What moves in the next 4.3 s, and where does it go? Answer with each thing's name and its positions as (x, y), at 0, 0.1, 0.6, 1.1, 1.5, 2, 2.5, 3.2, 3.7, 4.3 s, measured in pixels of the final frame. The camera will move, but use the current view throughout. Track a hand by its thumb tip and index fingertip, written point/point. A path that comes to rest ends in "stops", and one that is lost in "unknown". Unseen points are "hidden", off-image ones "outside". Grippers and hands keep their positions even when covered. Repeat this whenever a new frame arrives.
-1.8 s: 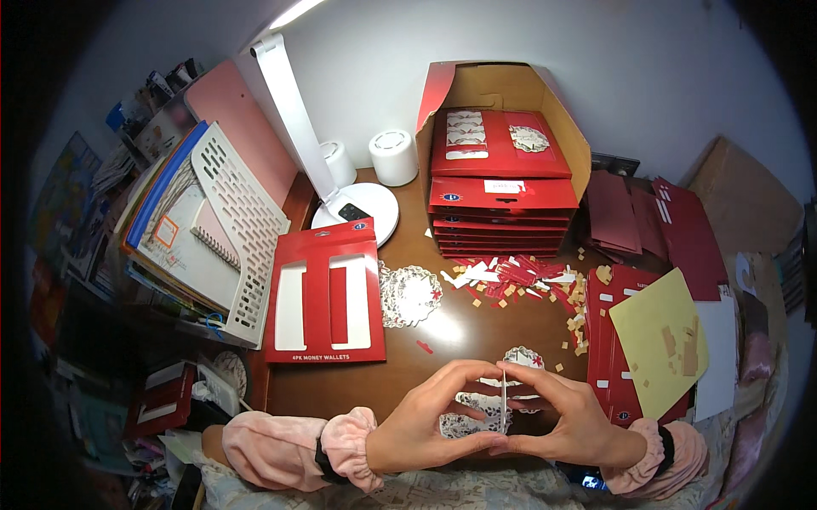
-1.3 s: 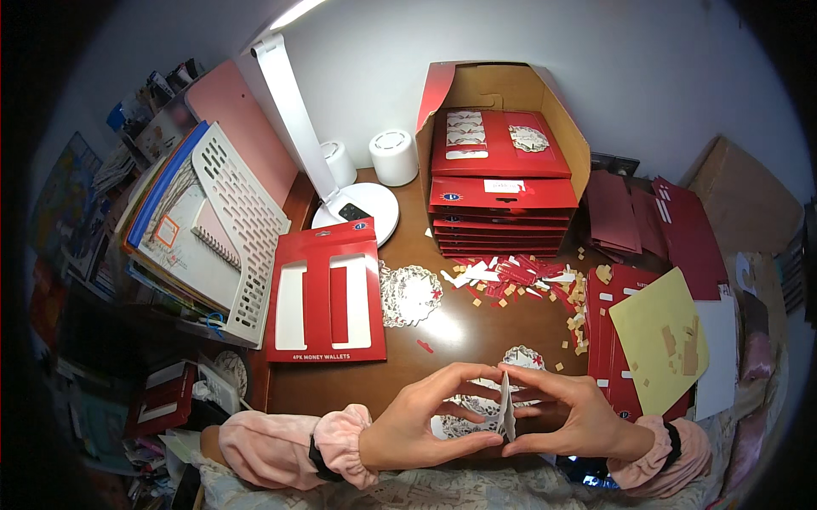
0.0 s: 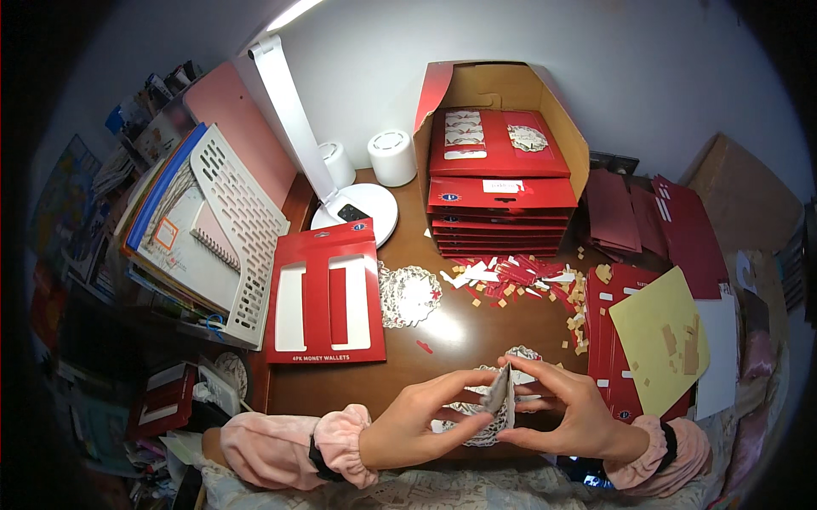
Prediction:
white lace-edged paper cutouts: (498, 390) (487, 385) (438, 331) (413, 293) stops
white lace-edged paper cutouts: (509, 398) (517, 394) (522, 375) (521, 376) (521, 374) (517, 382) (507, 388) (511, 401) (512, 394) (508, 392)
white lace-edged paper cutouts: hidden hidden (487, 390) (487, 390) (500, 403) (512, 385) (503, 389) (507, 401) (509, 394) (504, 392)
left hand: (484, 427)/(492, 375) (473, 415)/(479, 374) (423, 335)/(424, 303) (439, 359)/(453, 342) (467, 403)/(477, 392) (494, 393)/(501, 373) (483, 401)/(494, 373) (489, 420)/(502, 366) (494, 422)/(506, 379) (484, 419)/(498, 383)
right hand: (499, 440)/(503, 357) (502, 440)/(507, 359) (515, 404)/(522, 351) (524, 403)/(518, 349) (523, 401)/(521, 346) (519, 413)/(515, 349) (512, 421)/(511, 349) (506, 443)/(509, 362) (502, 435)/(515, 353) (498, 437)/(518, 347)

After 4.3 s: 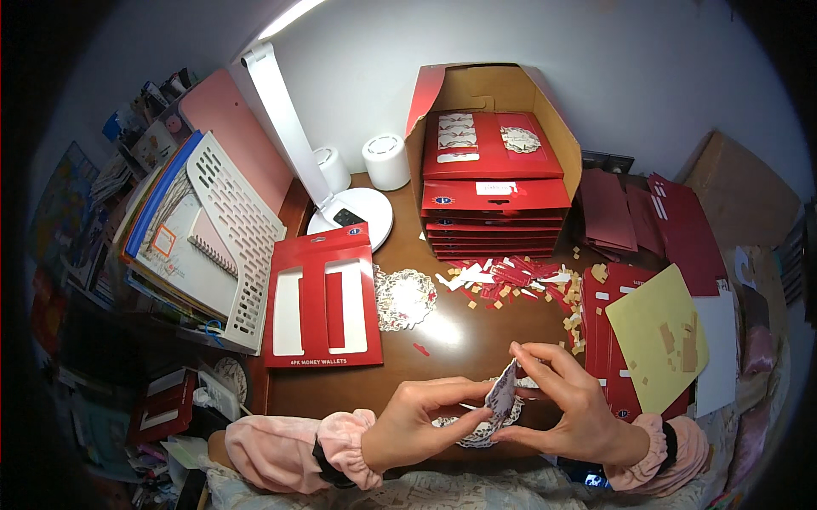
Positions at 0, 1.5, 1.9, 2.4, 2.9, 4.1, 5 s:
white lace-edged paper cutouts: (504, 393) (505, 408) (510, 414) (502, 411) (504, 416) (508, 412) (527, 411)
white lace-edged paper cutouts: (500, 393) (500, 408) (497, 409) (498, 411) (499, 416) (504, 412) (497, 397)
left hand: (481, 420)/(494, 384) (494, 447)/(498, 358) (486, 452)/(493, 360) unknown
right hand: (494, 438)/(512, 348) (503, 445)/(506, 363) (506, 455)/(504, 369) (499, 453)/(500, 369) unknown

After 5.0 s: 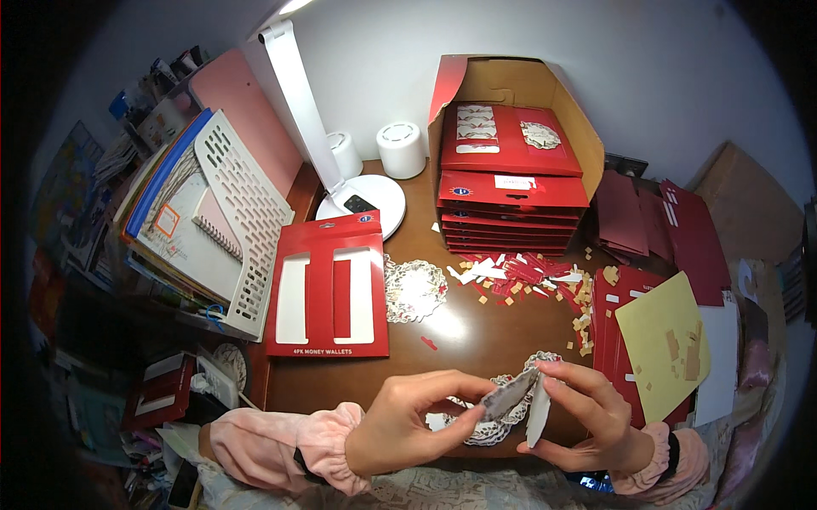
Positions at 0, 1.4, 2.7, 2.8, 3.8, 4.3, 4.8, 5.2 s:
white lace-edged paper cutouts: (537, 411) (536, 366) (453, 334) stops
left hand: (479, 416)/(494, 389) (472, 396)/(480, 385) (488, 398)/(493, 382) (486, 392)/(490, 377) (498, 423)/(510, 400) (496, 429)/(511, 407) (499, 421)/(510, 395) (491, 415)/(502, 393)
right hand: (518, 448)/(535, 384) (543, 371)/(543, 343) (517, 407)/(519, 367) (518, 409)/(523, 365) (510, 433)/(529, 357) (508, 437)/(518, 362) (506, 428)/(529, 343) (506, 430)/(530, 343)

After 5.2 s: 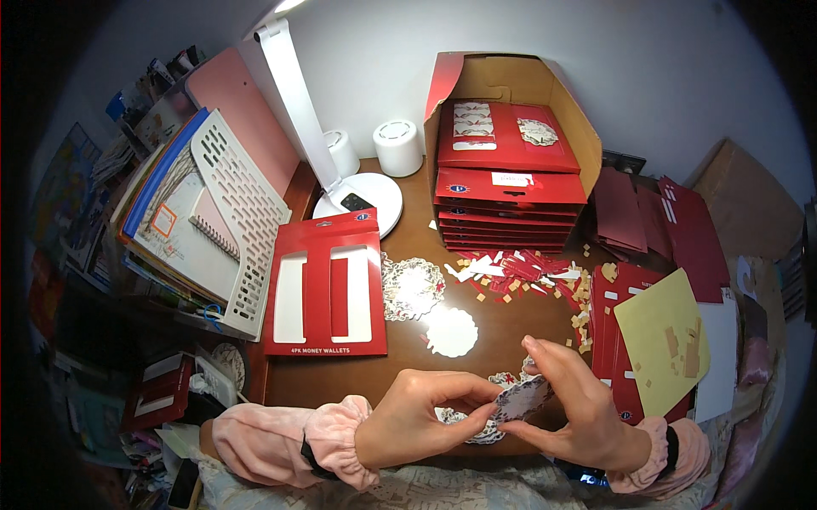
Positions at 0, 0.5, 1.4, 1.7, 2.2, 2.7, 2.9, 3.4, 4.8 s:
white lace-edged paper cutouts: (521, 399) (521, 394) (513, 389) (510, 386) (511, 392) (515, 396) (512, 396) (507, 399) (508, 456)
left hand: (489, 414)/(500, 391) (491, 413)/(498, 391) (503, 424)/(511, 380) (487, 405)/(494, 383) (496, 412)/(504, 384) (501, 432)/(508, 393) (497, 433)/(506, 393) (500, 432)/(504, 393) (480, 411)/(490, 390)
right hand: (505, 428)/(527, 341) (525, 402)/(526, 359) (501, 430)/(526, 349) (508, 413)/(522, 359) (503, 429)/(515, 359) (504, 446)/(513, 359) (503, 447)/(509, 362) (503, 446)/(509, 365) (494, 432)/(496, 378)

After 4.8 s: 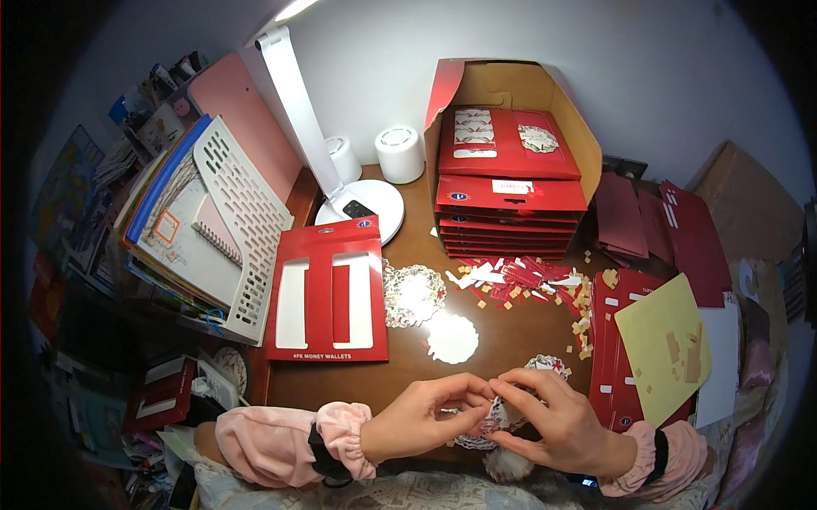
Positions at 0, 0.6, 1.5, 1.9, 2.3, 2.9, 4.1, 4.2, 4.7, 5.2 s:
white lace-edged paper cutouts: (453, 339) (458, 336) (487, 338) (507, 368) (510, 344) (494, 355) (415, 291) stops
white lace-edged paper cutouts: (508, 462) (510, 463) (540, 370) (541, 370) (550, 365) (503, 363) (415, 293) stops
white lace-edged paper cutouts: hidden (514, 400) (514, 400) (514, 400) (514, 400) (514, 400) (519, 424) (520, 427) (529, 390) (553, 377)
left hand: (480, 417)/(491, 396) (446, 354)/(444, 313) (460, 341)/(458, 328) (486, 373)/(474, 359) (459, 360)/(481, 338) (462, 376)/(481, 349) (494, 427)/(511, 410) (495, 433)/(513, 414) (511, 427)/(527, 380) (533, 409)/(548, 364)
right hand: (495, 437)/(496, 384) (516, 464)/(527, 442) (537, 376)/(529, 362) (528, 372)/(532, 352) (548, 360)/(547, 347) (524, 369)/(503, 371) (536, 406)/(520, 391) (534, 412)/(520, 389) (516, 433)/(543, 349) (524, 426)/(566, 321)

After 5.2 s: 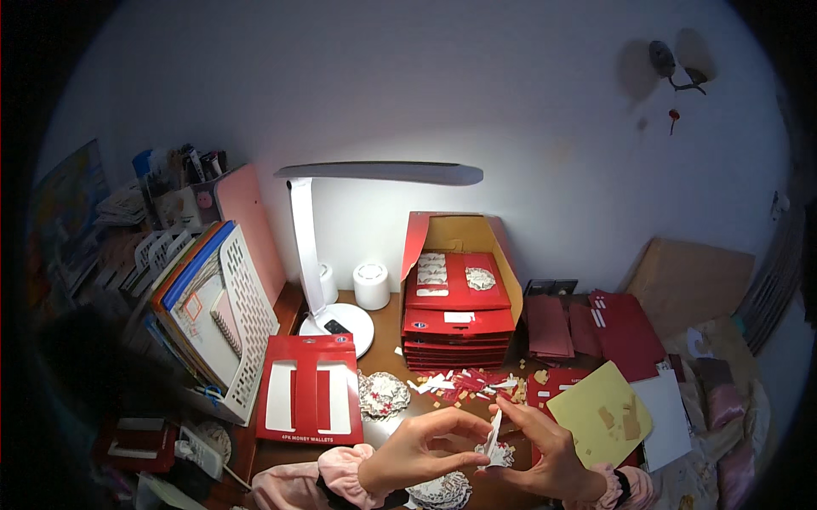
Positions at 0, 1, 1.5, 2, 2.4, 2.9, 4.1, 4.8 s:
white lace-edged paper cutouts: (493, 439) (500, 422) (492, 420) (498, 417) (493, 429) (494, 432) (491, 444) (489, 446)
left hand: (481, 457)/(488, 429) (483, 448)/(492, 416) (477, 446)/(488, 410) (471, 440)/(479, 424) (478, 441)/(484, 423) (477, 448)/(487, 425) (474, 466)/(491, 418) (475, 469)/(492, 423)
right hand: (477, 474)/(496, 399) (485, 452)/(505, 390) (480, 459)/(494, 393) (478, 452)/(512, 386) (483, 448)/(505, 396) (474, 456)/(495, 398) (482, 475)/(495, 406) (469, 476)/(489, 402)

